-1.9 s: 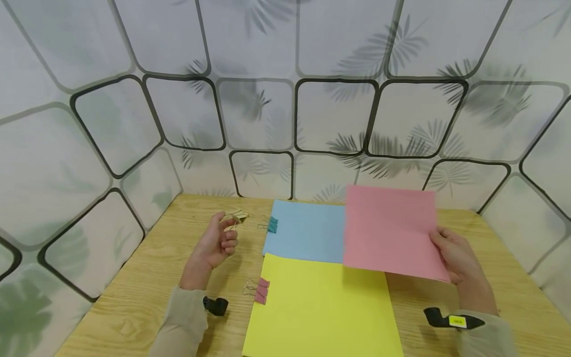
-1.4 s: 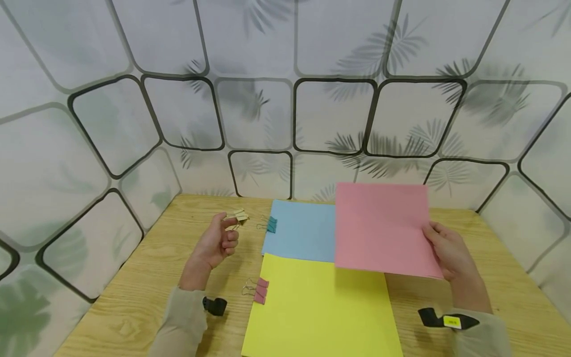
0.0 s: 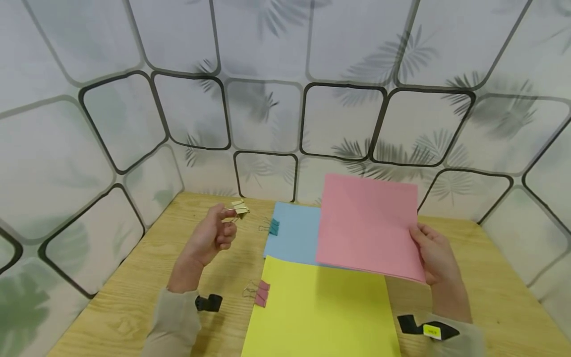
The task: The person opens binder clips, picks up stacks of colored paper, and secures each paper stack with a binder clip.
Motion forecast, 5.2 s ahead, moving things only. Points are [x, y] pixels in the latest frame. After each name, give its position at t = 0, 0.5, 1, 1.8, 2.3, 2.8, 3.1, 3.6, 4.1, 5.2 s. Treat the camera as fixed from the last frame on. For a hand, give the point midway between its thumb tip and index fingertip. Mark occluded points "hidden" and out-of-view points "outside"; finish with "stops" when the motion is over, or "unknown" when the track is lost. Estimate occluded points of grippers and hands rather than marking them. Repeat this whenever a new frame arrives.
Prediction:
pink paper stack: [369, 226] [368, 227] [363, 228] [355, 231] [352, 233] [349, 235] stops
pale yellow binder clip: [239, 208] [253, 214] [261, 216] [272, 223] [273, 225] [276, 228] [279, 231] [283, 234] stops
left hand: [231, 210] [243, 214] [249, 215] [263, 221] [265, 221] [267, 225] [270, 228] [275, 230] stops
right hand: [407, 222] [405, 220] [398, 220] [391, 220] [389, 222] [387, 224] [384, 224] stops

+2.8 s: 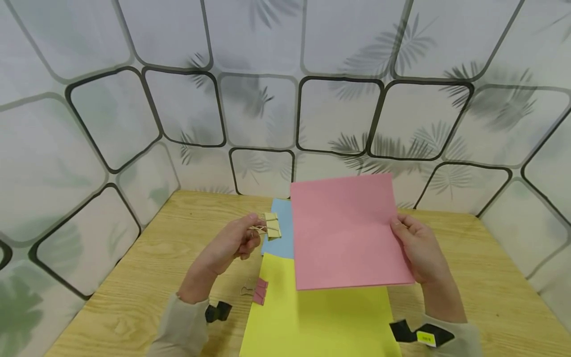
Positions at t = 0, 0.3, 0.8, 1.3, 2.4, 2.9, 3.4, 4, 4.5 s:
pink paper stack: [347, 232] [345, 233] [342, 233] [342, 234] [343, 232] [342, 232] [337, 235] stops
pale yellow binder clip: [272, 226] [276, 229] [279, 232] [280, 230] stops
left hand: [263, 223] [266, 227] [271, 228] stops
right hand: [385, 220] [382, 220] [379, 220] [379, 220] [379, 220] [379, 221] [374, 220] stops

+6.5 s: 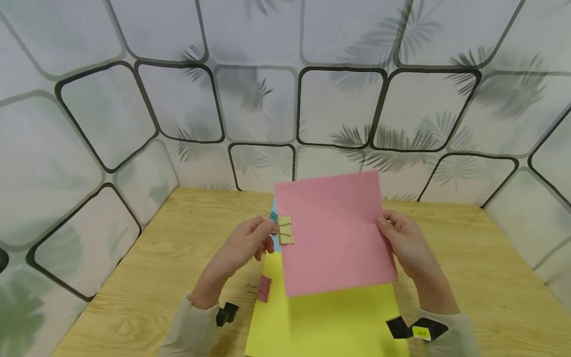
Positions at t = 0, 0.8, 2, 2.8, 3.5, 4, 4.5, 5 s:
pink paper stack: [333, 233] [341, 240] [364, 249] [395, 248] [420, 251] [432, 254] [440, 255] [445, 260]
pale yellow binder clip: [285, 230] [293, 237] [318, 245] [353, 243] [383, 245] [395, 248] [406, 251] [413, 257]
left hand: [276, 230] [279, 235] [301, 243] [337, 240] [366, 243] [383, 243] [391, 244] [399, 250]
right hand: [374, 217] [382, 225] [404, 238] [438, 240] [465, 243] [480, 247] [489, 251] [497, 254]

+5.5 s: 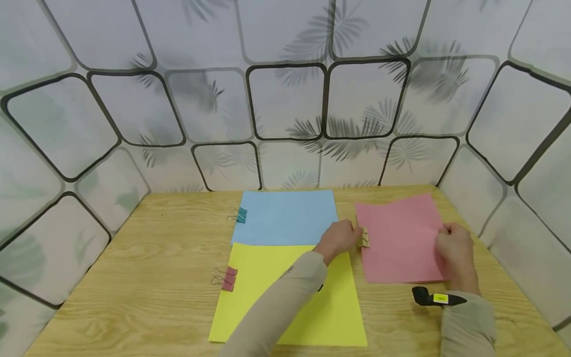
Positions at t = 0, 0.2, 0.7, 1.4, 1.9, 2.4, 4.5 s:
left hand: [356, 235] [357, 234] [358, 239] [353, 237] [339, 224] [310, 213] [243, 214]

